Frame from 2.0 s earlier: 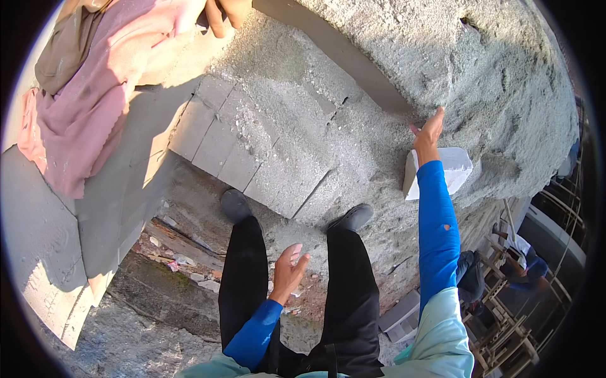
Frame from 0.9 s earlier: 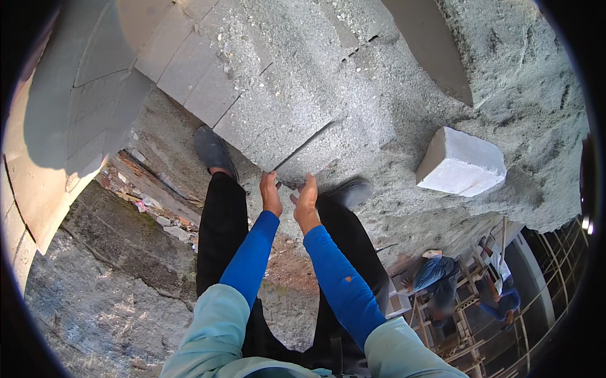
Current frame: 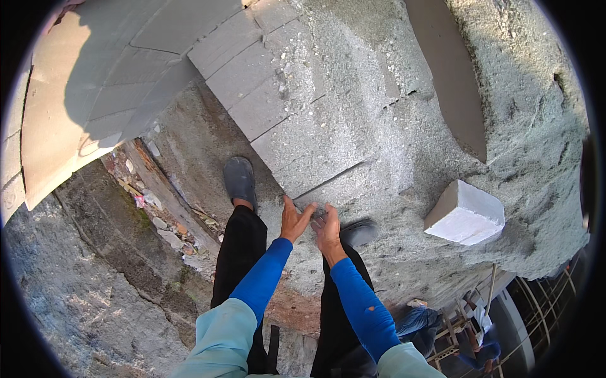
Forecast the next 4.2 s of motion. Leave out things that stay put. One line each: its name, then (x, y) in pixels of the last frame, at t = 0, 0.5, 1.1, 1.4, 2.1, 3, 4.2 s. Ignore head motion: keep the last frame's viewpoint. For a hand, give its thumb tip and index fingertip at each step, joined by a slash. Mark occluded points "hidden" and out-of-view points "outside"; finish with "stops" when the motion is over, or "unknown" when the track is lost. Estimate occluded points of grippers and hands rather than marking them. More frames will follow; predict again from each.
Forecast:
left hand: (315, 203)/(285, 194) (248, 211)/(248, 206) (240, 167)/(238, 161) (367, 53)/(358, 45) (431, 171)/(426, 160) (447, 21)/(408, 13) (456, 2)/outside
right hand: (328, 202)/(326, 205) (375, 226)/(374, 227) (399, 201)/(412, 190) (488, 158)/(496, 155) (452, 221)/(474, 192) (509, 143)/(498, 151) (477, 8)/(505, 20)

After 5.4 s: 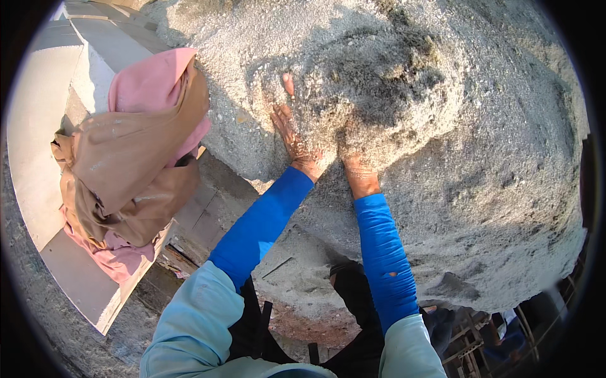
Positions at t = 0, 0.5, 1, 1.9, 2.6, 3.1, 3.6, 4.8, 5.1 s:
grey concrete block: hidden hidden hidden hidden (292, 169) (294, 157) (293, 156) (293, 147) (265, 173)
left hand: (345, 118)/(302, 79) (313, 146)/(308, 110) (338, 195)/(317, 152) (288, 122)/(280, 98) (355, 215)/(340, 188) (327, 246)/(323, 218) outside (314, 220)/(285, 214) (264, 258)/(266, 242)
right hand: (335, 146)/(339, 124) (359, 151)/(379, 114) (370, 206)/(407, 223) (312, 129)/(326, 107) (382, 226)/(391, 231) (353, 254)/(368, 251) (345, 270)/(353, 266) (357, 246)/(351, 238) (305, 297)/(303, 281)

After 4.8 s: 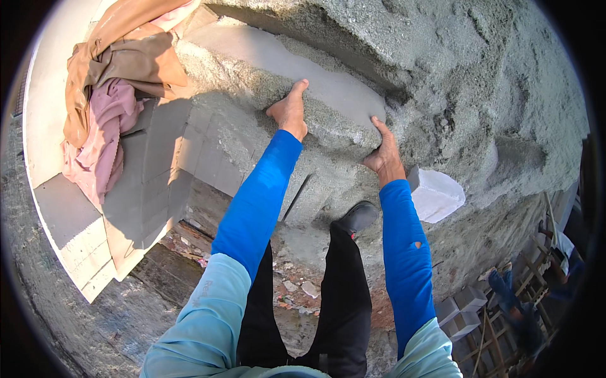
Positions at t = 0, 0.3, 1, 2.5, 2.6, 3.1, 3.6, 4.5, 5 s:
grey concrete block: (289, 85) (283, 119) (294, 191) (468, 308) (463, 308) (467, 286) (470, 287) hidden hidden
left hand: (306, 83)/(281, 109) (257, 135)/(263, 134) (240, 176)/(272, 174) (467, 302)/(455, 297) (463, 300)/(456, 290) (337, 313)/(330, 308) (404, 305)/(401, 297) (286, 224)/(285, 220) (291, 218)/(291, 213)
right hand: (373, 120)/(366, 123) (325, 193)/(323, 187) (284, 261)/(335, 255) (466, 325)/(459, 324) (465, 320)/(457, 324) (488, 294)/(482, 292) (494, 297)/(496, 295) (318, 239)/(320, 220) (290, 210)/(327, 207)

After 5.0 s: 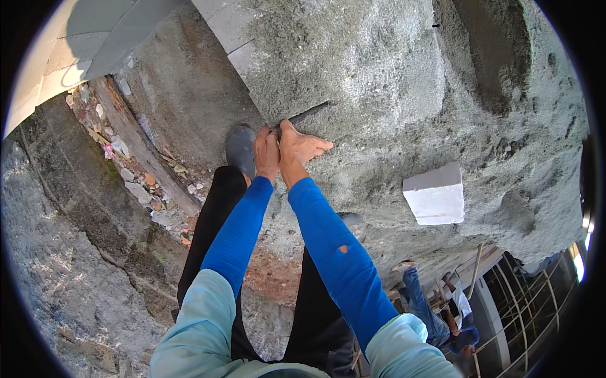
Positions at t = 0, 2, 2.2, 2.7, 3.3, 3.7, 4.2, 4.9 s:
left hand: (275, 135)/(275, 130) (261, 118)/(272, 112) (262, 116)/(273, 110) (265, 117)/(277, 110) (263, 120)/(270, 112) (264, 120)/(273, 112) (265, 116)/(275, 108) (262, 114)/(279, 107)
right hand: (284, 124)/(332, 147) (411, 70)/(432, 57) (401, 79)/(418, 64) (345, 26)/outside (378, 140)/(379, 115) (329, 77)/(320, 58) (398, 109)/(402, 95) (297, 131)/(287, 114)

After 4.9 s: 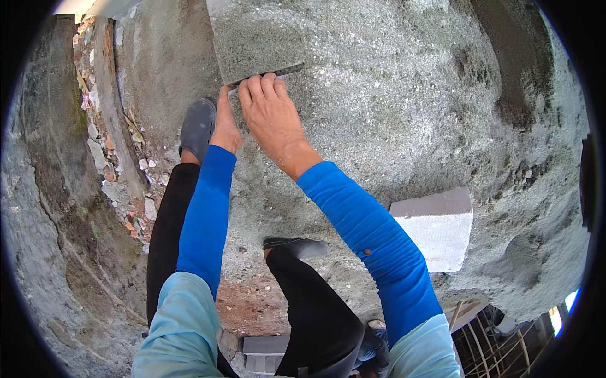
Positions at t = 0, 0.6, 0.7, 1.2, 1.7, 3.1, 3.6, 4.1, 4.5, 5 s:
grey concrete block: (336, 90) (298, 69) (310, 68) (311, 82) (326, 65) (483, 100) (583, 207) hidden outside outside
left hand: (227, 81)/(251, 82) (233, 88)/(256, 89) (230, 89)/(250, 91) (228, 84)/(248, 89) (227, 88)/(245, 94) (274, 147)/(328, 168) (447, 128)/(444, 146) (235, 315)/(259, 297) outside/(266, 341) outside
right hand: (261, 106)/(251, 79) (268, 113)/(256, 87) (264, 111)/(253, 86) (267, 109)/(255, 82) (263, 110)/(254, 89) (422, 341)/(503, 174) (549, 152)/(521, 166) (362, 362)/(379, 309) outside/(372, 320) outside

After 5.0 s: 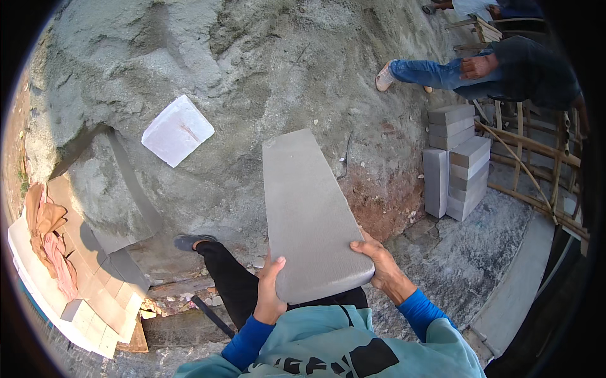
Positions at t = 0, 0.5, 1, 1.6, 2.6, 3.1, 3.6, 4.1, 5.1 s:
grey concrete block: (311, 219) (410, 152) (407, 136) (344, 170) hidden hidden hidden hidden hidden
grey concrete block: (131, 189) (131, 189) (131, 189) (131, 189) (140, 185) (148, 174) (134, 192) (135, 212) (159, 219)
left hand: (283, 259)/(286, 244) (395, 148)/(385, 152) (424, 137)/(422, 141) (178, 246)/(181, 243) (145, 235)/(154, 225) (161, 219)/(167, 214) (155, 234)/(161, 225) (148, 241)/(165, 252) (149, 232)/(162, 221)
right hand: (354, 242)/(349, 226) (434, 162)/(426, 165) (450, 155)/(447, 157) (237, 210)/(243, 207) (166, 208)/(165, 214) (157, 226)/(174, 205) (147, 230)/(160, 203) (150, 224)/(176, 193) (171, 232)/(203, 210)

